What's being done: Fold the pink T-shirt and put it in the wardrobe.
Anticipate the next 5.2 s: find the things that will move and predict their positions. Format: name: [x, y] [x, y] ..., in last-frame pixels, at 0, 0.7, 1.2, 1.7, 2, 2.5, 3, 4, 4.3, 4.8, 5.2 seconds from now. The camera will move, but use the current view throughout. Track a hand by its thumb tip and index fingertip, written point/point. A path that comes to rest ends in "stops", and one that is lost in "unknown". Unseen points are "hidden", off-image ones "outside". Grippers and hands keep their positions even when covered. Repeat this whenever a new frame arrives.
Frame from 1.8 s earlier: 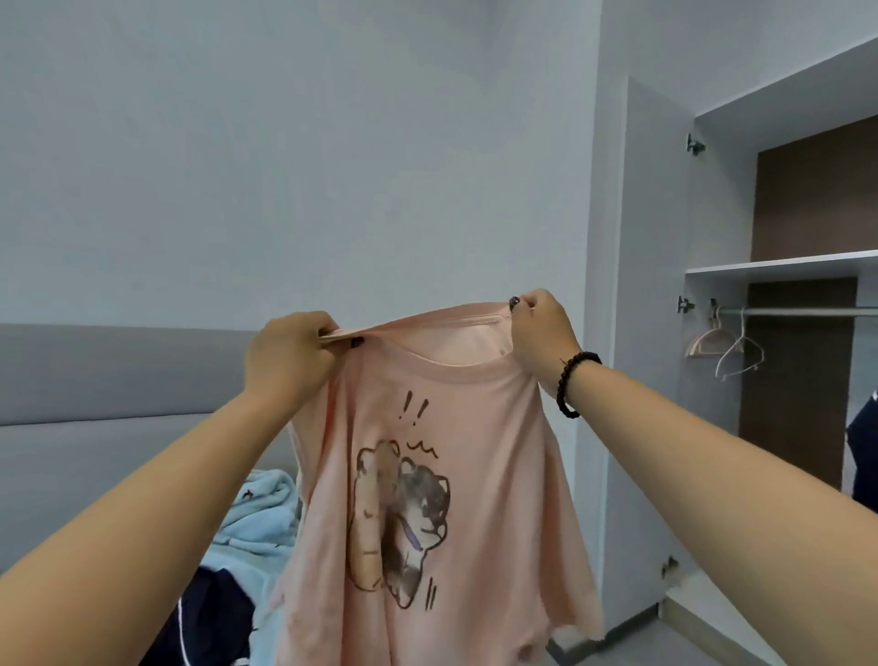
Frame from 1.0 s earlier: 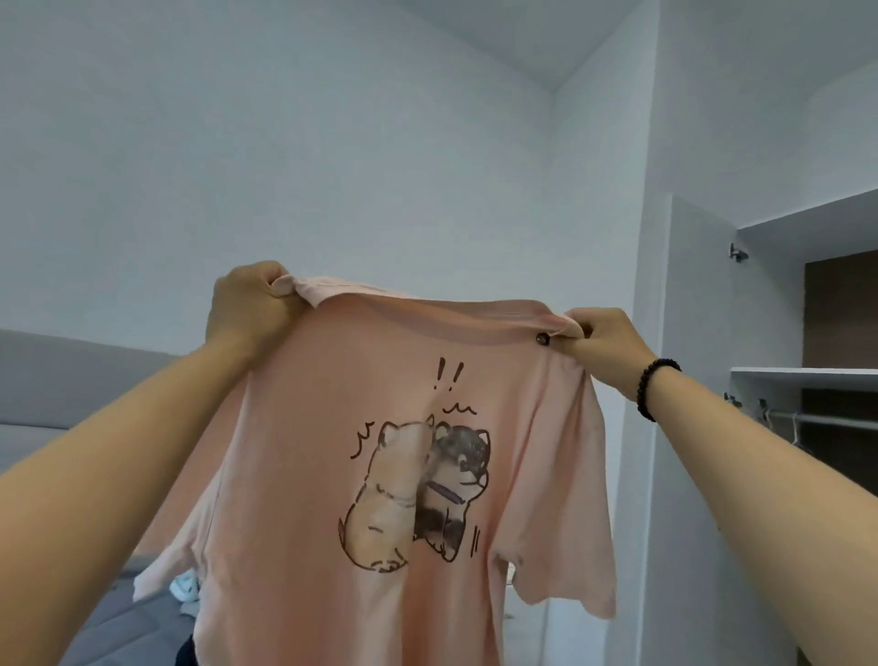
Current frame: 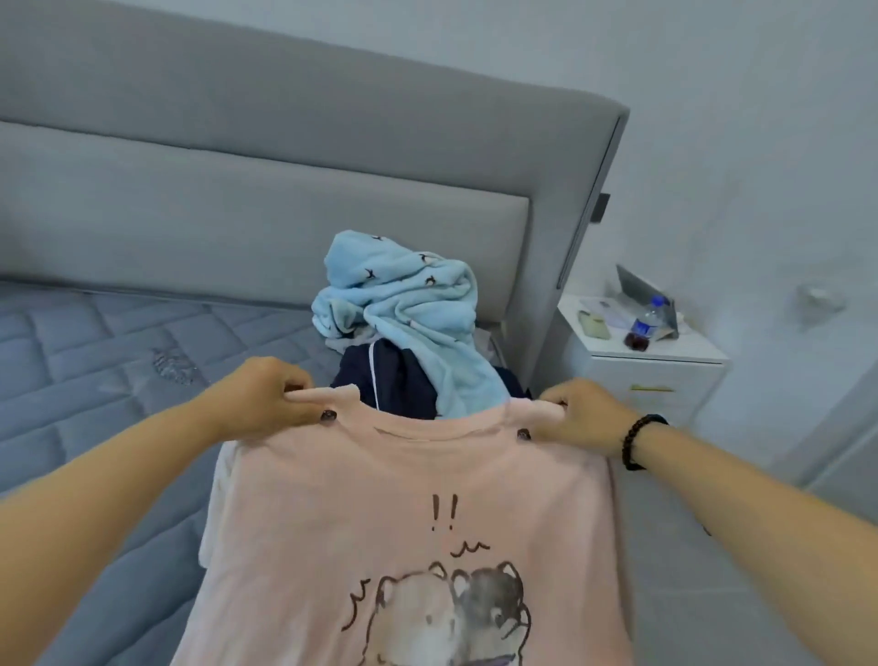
pink T-shirt: [418, 590] [412, 505] [402, 573] [409, 588] [424, 572] [434, 606] [437, 628] [422, 647] [420, 661] outside outside
left hand: [333, 420]/[285, 417] [405, 489]/[384, 456] outside/[405, 655] outside outside outside outside outside outside outside outside
right hand: [519, 441]/[554, 439] [445, 514]/[454, 469] outside/[511, 636] outside outside outside outside outside outside outside outside

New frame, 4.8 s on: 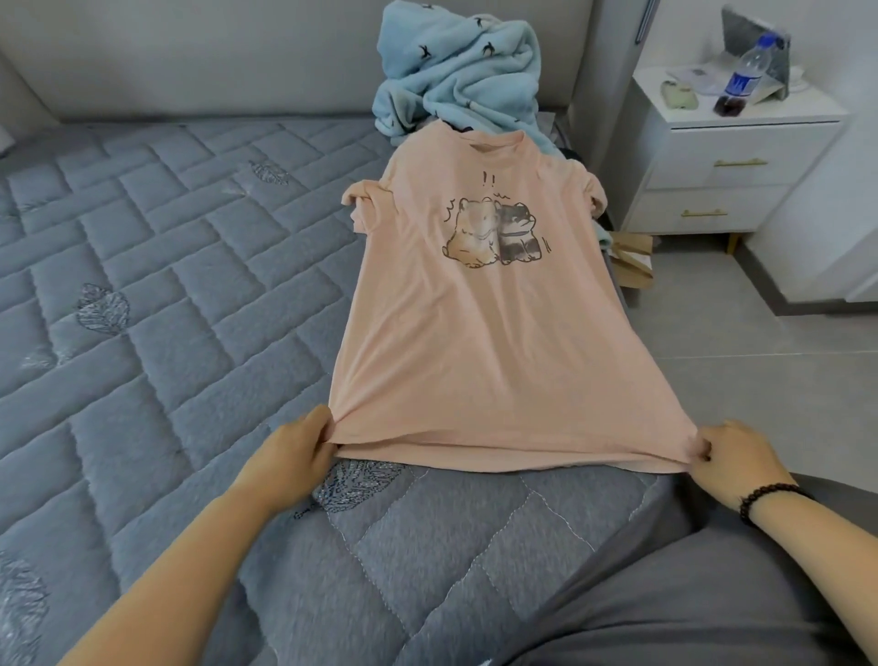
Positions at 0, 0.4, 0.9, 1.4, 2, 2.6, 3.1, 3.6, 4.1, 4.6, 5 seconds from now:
pink T-shirt: [491, 309] [485, 327] [483, 331] [474, 328] [483, 289] [491, 274] [490, 274] [494, 273] [500, 274] [496, 272] [502, 263]
left hand: [331, 439]/[321, 445] [295, 484]/[293, 484] [376, 422]/[367, 419] [540, 312]/[531, 286] [574, 239]/[555, 216] [581, 241]/[558, 219] [582, 240]/[565, 215] [623, 261]/[628, 216] [629, 246]/[633, 255] [626, 244]/[638, 218] [550, 231]/[547, 219]
right hand: [706, 467]/[699, 470] [688, 474]/[699, 479] [653, 440]/[663, 438] [594, 393]/[599, 352] [625, 249]/[624, 238] [619, 204]/[618, 208] [647, 215]/[645, 212] [616, 241]/[613, 240] [646, 239]/[623, 250] [649, 214]/[650, 210] [570, 161]/[561, 144]

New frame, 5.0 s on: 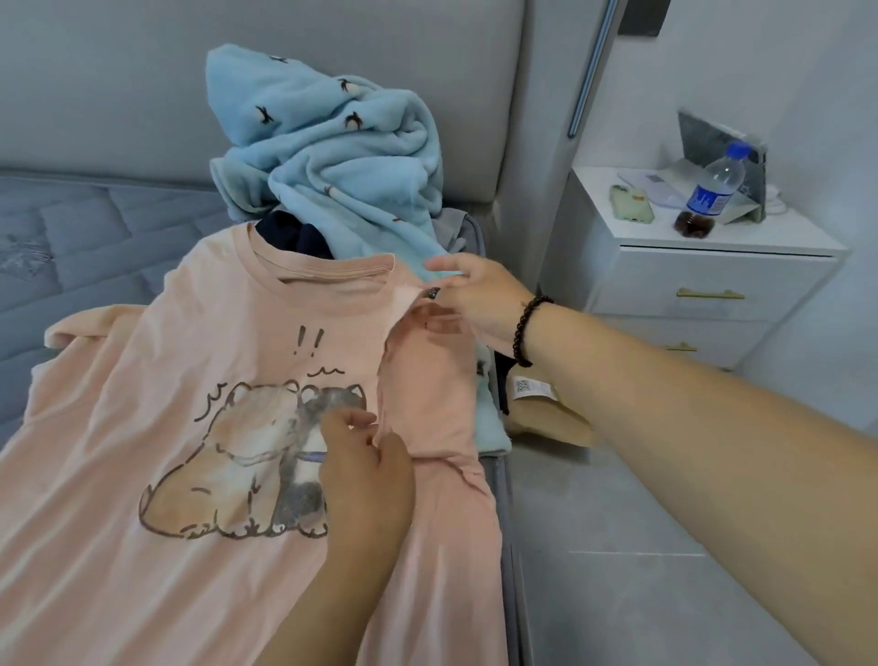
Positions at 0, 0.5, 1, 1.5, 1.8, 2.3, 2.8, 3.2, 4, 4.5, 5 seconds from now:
pink T-shirt: [261, 508] [253, 523] [218, 563] [210, 527] [213, 542] [232, 514] [232, 525] [229, 536] [240, 520] [286, 479] [280, 486]
left hand: [379, 433]/[374, 413] [380, 445]/[374, 433] [192, 484]/[173, 438] [102, 487]/outside [70, 382]/[25, 366] outside outside outside [150, 411]/[156, 357] [182, 276]/[188, 254] [196, 303]/[188, 272]
right hand: [434, 302]/[423, 271] [443, 422]/[422, 403] [234, 466]/[211, 429] [200, 407]/[208, 368] [186, 415]/[204, 371] [183, 413]/[203, 372] [183, 414]/[203, 372] [183, 415]/[204, 373] [217, 369]/[236, 338] [386, 276]/[415, 244] [383, 283]/[383, 296]

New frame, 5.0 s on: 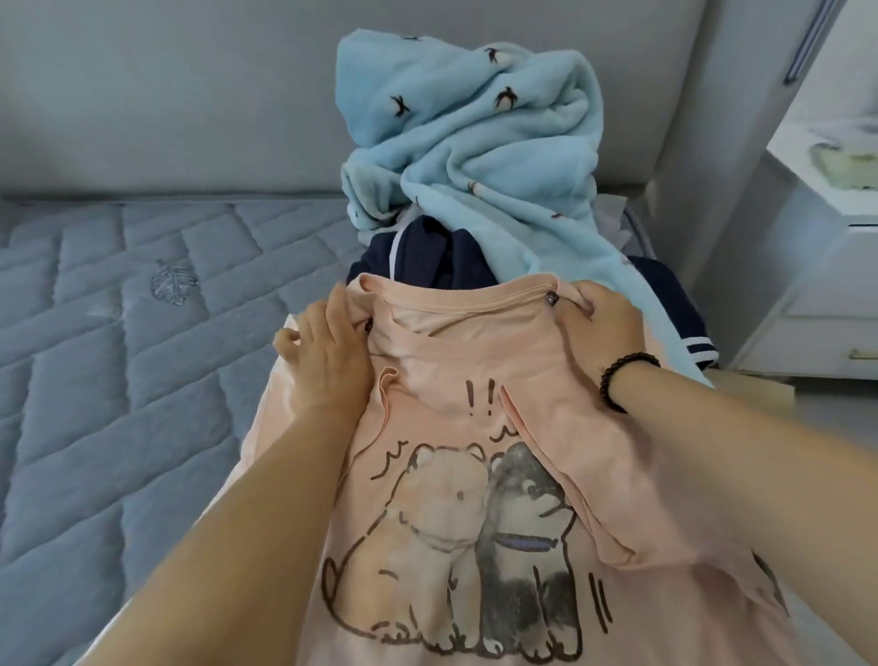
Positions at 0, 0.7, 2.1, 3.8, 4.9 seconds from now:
pink T-shirt: [453, 549] outside outside hidden outside
left hand: [343, 328]/[334, 293] outside unknown
right hand: [556, 296]/[557, 312] outside unknown

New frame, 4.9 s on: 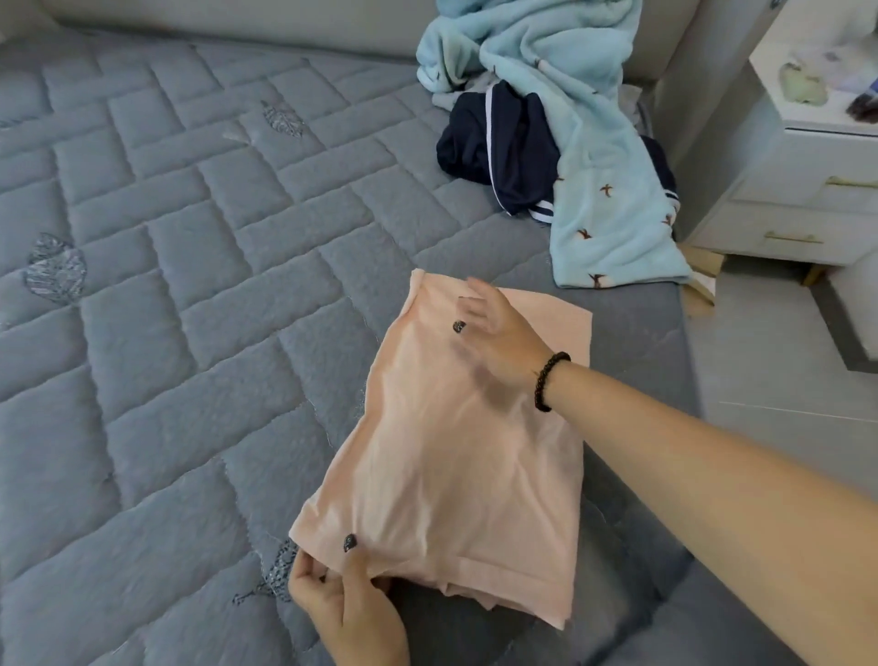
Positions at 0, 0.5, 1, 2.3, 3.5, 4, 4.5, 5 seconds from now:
pink T-shirt: [460, 453] [473, 438] [490, 447] [500, 352] [520, 422] [519, 411] [513, 398] [510, 401]
right hand: [456, 325]/[467, 279] [528, 519]/[519, 452] [581, 582]/[583, 566] [585, 376]/[591, 380] [608, 339]/[593, 342] [610, 338]/[631, 358] [606, 307]/[620, 333] [587, 312]/[613, 319]

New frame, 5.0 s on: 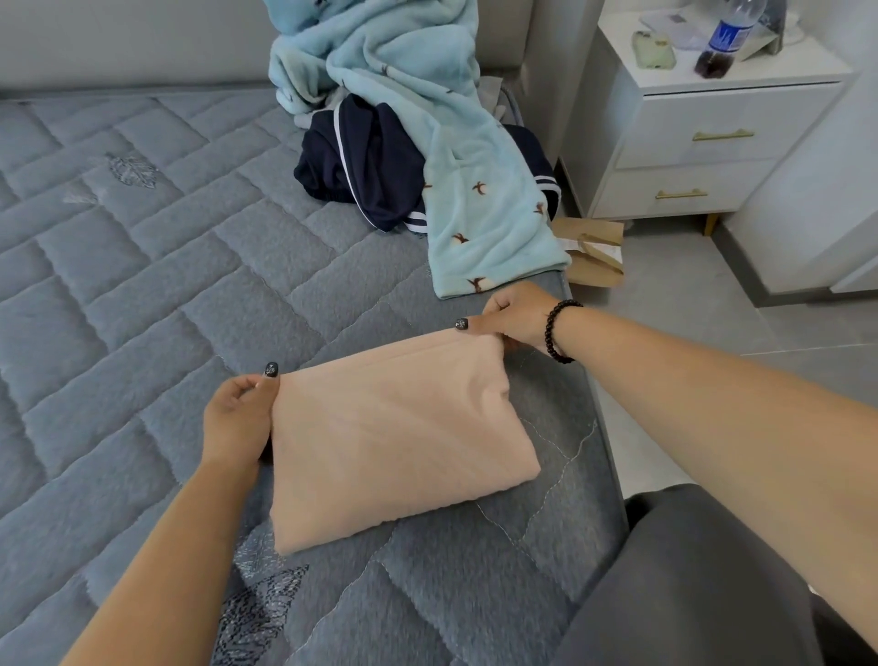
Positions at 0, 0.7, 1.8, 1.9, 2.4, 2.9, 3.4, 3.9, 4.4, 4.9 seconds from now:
pink T-shirt: [395, 435] [397, 431] [491, 437] [554, 446] outside outside hidden hidden hidden hidden
left hand: [275, 371]/[276, 384] [271, 376]/[274, 381] [425, 450]/[418, 445] [479, 452]/[471, 437] [871, 388]/[866, 368] outside unknown
right hand: [455, 326]/[481, 328] [490, 336]/[486, 325] [567, 409]/[555, 400] [657, 433]/[623, 414] outside outside unknown

